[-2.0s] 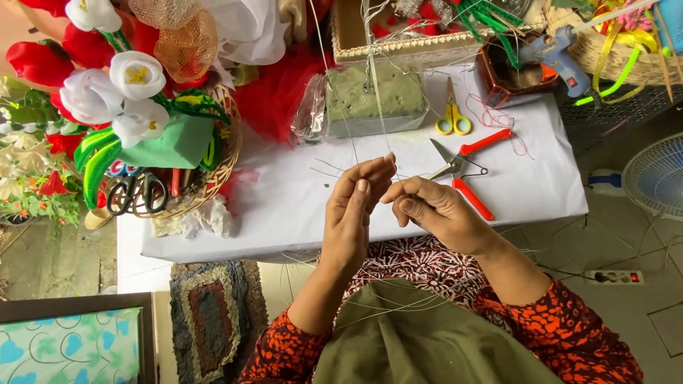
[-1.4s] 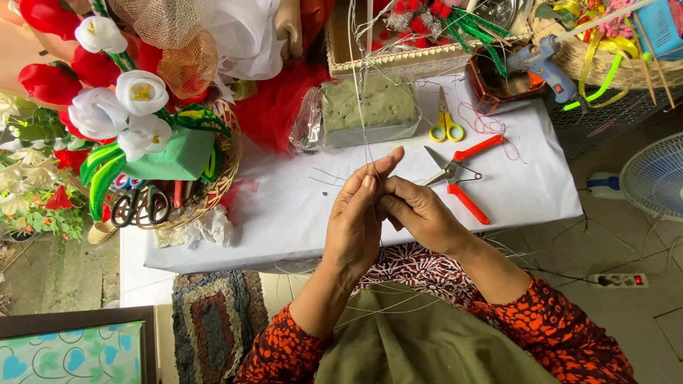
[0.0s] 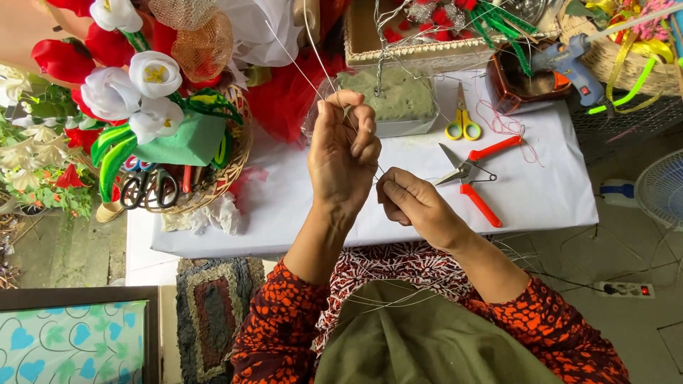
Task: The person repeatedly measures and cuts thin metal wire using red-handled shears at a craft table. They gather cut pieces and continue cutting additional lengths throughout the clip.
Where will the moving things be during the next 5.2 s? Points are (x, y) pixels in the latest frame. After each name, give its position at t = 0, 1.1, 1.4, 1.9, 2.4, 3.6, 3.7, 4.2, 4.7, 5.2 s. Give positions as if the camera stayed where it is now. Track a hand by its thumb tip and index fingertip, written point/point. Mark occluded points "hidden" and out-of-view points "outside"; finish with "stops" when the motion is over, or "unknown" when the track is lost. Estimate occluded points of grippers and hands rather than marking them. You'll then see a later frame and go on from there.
red-handled shears: (470, 172) (470, 172) (470, 172) (470, 172) (470, 172) (435, 157) (430, 158) (426, 163) (422, 174) (416, 166)
bunch of cut wire lengths: (339, 107) (309, 88) (336, 87) (282, 81) (283, 48) (291, 40) (297, 42) (313, 53) (321, 71) (301, 67)
long looped thin wire: (422, 275) (438, 278) (440, 274) (454, 263) (476, 263) (439, 203) (440, 204) (452, 220) (452, 231) (450, 222)
left hand: (320, 102)/(353, 100) (300, 74)/(318, 104) (335, 93)/(361, 93) (281, 82)/(300, 77) (284, 53)/(302, 48) (301, 47)/(317, 53) (307, 50)/(323, 56) (315, 62)/(332, 63) (325, 78)/(340, 83) (305, 73)/(321, 76)
right hand: (386, 183)/(376, 201) (422, 191)/(406, 200) (404, 185)/(388, 191) (465, 180)/(465, 157) (473, 223)/(487, 150) (450, 180)/(440, 137) (441, 182)/(438, 141) (434, 184)/(434, 147) (435, 196)/(434, 174) (436, 178)/(431, 166)

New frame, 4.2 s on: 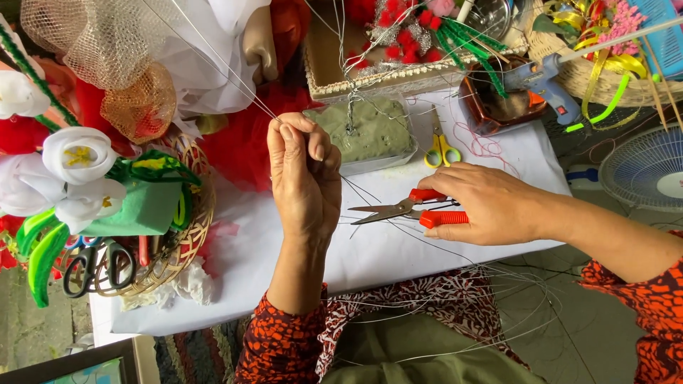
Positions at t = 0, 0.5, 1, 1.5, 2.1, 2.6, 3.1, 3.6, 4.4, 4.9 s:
red-handled shears: (416, 209) (411, 215) (402, 207) (398, 212) (405, 209) (411, 202) (403, 191) (403, 208) (541, 202) (486, 242)
bunch of cut wire lengths: (276, 118) (287, 127) (264, 129) (259, 124) (253, 126) (260, 131) (252, 127) (246, 136) (239, 131) (244, 117)
long looped thin wire: (464, 304) (459, 299) (457, 295) (449, 303) (459, 310) (462, 314) (466, 312) (461, 310) (461, 310) (447, 315)
left hand: (281, 128)/(301, 125) (294, 134)/(312, 137) (270, 135)/(288, 135) (266, 131)/(284, 132) (257, 132)/(277, 133) (274, 137)/(289, 145) (257, 134)/(277, 135) (252, 142)/(269, 142) (255, 137)/(268, 144) (254, 118)/(270, 124)
right hand: (429, 236)/(422, 191) (428, 240)/(423, 213) (427, 220)/(420, 208) (416, 215)/(427, 221) (425, 211)/(427, 208) (429, 211)/(443, 201) (432, 196)/(430, 191) (428, 205)/(421, 199) (563, 229)/(517, 184) (494, 269)/(458, 241)

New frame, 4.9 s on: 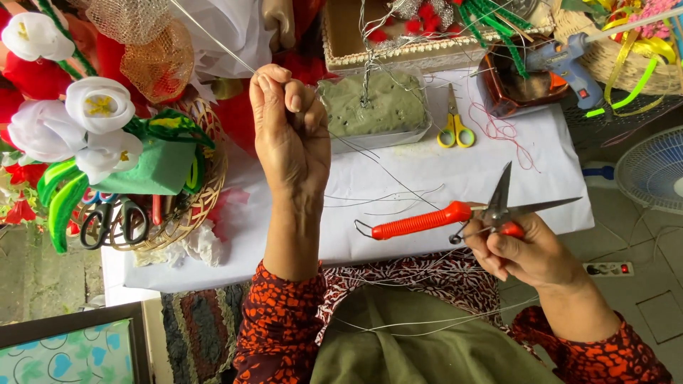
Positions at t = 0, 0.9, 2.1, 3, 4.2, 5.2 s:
red-handled shears: (488, 217) (428, 211) (465, 194) (471, 173) (396, 199) (406, 188)
bunch of cut wire lengths: (256, 74) (264, 88) (289, 92) (309, 113) (267, 134) (272, 140)
long looped thin wire: (443, 279) (431, 283) (430, 285) (430, 282) (452, 265) (446, 261)
left hand: (266, 75)/(282, 82) (272, 95)/(292, 89) (299, 102)/(325, 96) (324, 125)/(347, 138) (285, 137)/(305, 143) (284, 144)/(303, 146)
right hand: (494, 243)/(460, 216) (435, 228)/(406, 206) (463, 207)/(429, 185) (421, 225)/(397, 145) (390, 209)/(362, 202) (393, 213)/(377, 202)

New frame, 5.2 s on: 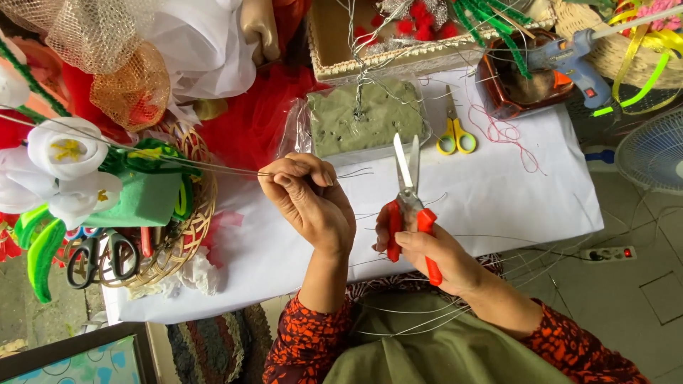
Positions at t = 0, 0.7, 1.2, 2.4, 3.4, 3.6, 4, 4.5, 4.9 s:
red-handled shears: (410, 211) (469, 201) (463, 233) stops
bunch of cut wire lengths: (261, 174) (266, 165) (271, 162) (335, 161) (344, 153) (342, 153) (351, 163) (318, 161) (293, 160)
long looped thin wire: (459, 290) (459, 290) (459, 290) (508, 375) (437, 306) (435, 305) (443, 319) (430, 310) (448, 305)
left hand: (275, 177)/(296, 177) (283, 165)/(302, 167) (290, 165)/(306, 166) (356, 184)/(377, 186) (361, 170)/(383, 170) (357, 165)/(365, 181) (368, 183)/(398, 193) (334, 176)/(354, 183) (303, 166)/(324, 177)
right hand: (398, 240)/(379, 226) (470, 227)/(475, 185) (464, 276)/(448, 225) (491, 146)/(470, 191) (309, 55)/(337, 55) (284, 64)/(294, 72) (246, 31)/(288, 78) (272, 70)/(281, 81) (431, 227)/(399, 186)

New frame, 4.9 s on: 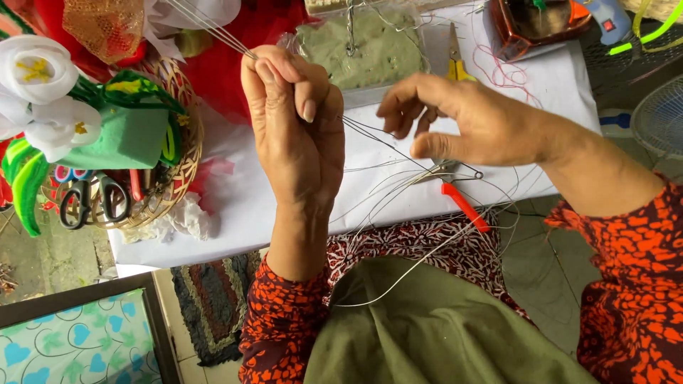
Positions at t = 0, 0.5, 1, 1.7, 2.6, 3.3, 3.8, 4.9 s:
red-handled shears: (446, 171) (446, 171) (446, 171) (442, 161) (665, 81) (367, 150) (366, 121) (389, 143)
bunch of cut wire lengths: (254, 58) (235, 54) (207, 45) (202, 19) (183, 8) (171, 41) (198, 115) (208, 109)
long looped thin wire: (422, 224) (441, 232) (431, 237) (429, 241) (433, 216) (436, 198) (446, 190) (439, 225)
left hand: (266, 66)/(291, 82) (251, 58)/(263, 74) (227, 56)/(243, 71) (218, 30)/(243, 49) (201, 13)/(222, 32) (198, 54)/(223, 59) (223, 114)/(251, 121) (225, 114)/(249, 117)
right hand: (412, 151)/(383, 113) (449, 151)/(433, 150) (433, 202)/(457, 148) (440, 202)/(457, 159) (614, 103)/(617, 43) (383, 191)/(355, 204) (375, 155)/(357, 165) (390, 176)/(364, 170)

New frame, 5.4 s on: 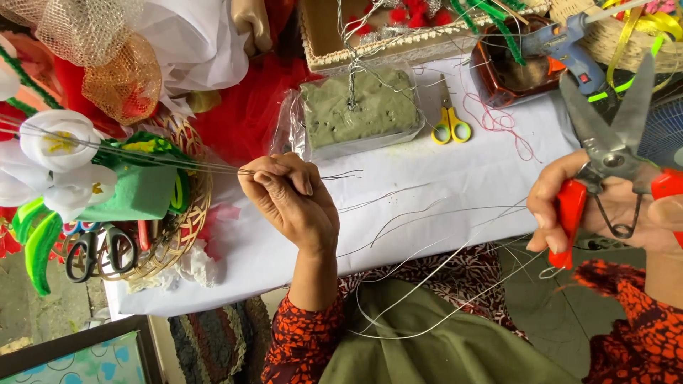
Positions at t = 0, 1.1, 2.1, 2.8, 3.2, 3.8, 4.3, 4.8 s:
red-handled shears: (617, 174) (467, 190) (474, 201) stops
bunch of cut wire lengths: (242, 172) (282, 160) (262, 174) (242, 188) (273, 202) (282, 189) (289, 177) (288, 167)
long looped thin wire: (443, 267) (443, 267) (458, 244) (442, 187) (445, 188) (452, 207) (416, 223) (411, 223)
left hand: (260, 173)/(281, 176) (296, 169)/(315, 172) (274, 188)/(297, 196) (257, 200)/(280, 205) (282, 223)/(298, 232) (292, 200)/(309, 209) (292, 193)/(299, 200) (289, 178)/(293, 187)
right hand: (652, 209)/(538, 196) (455, 224)/(454, 175) (467, 166)/(454, 175) (487, 64)/(477, 72) (482, 60)/(472, 69) (454, 88)/(445, 97) (408, 137)/(397, 137) (419, 158)/(408, 124)

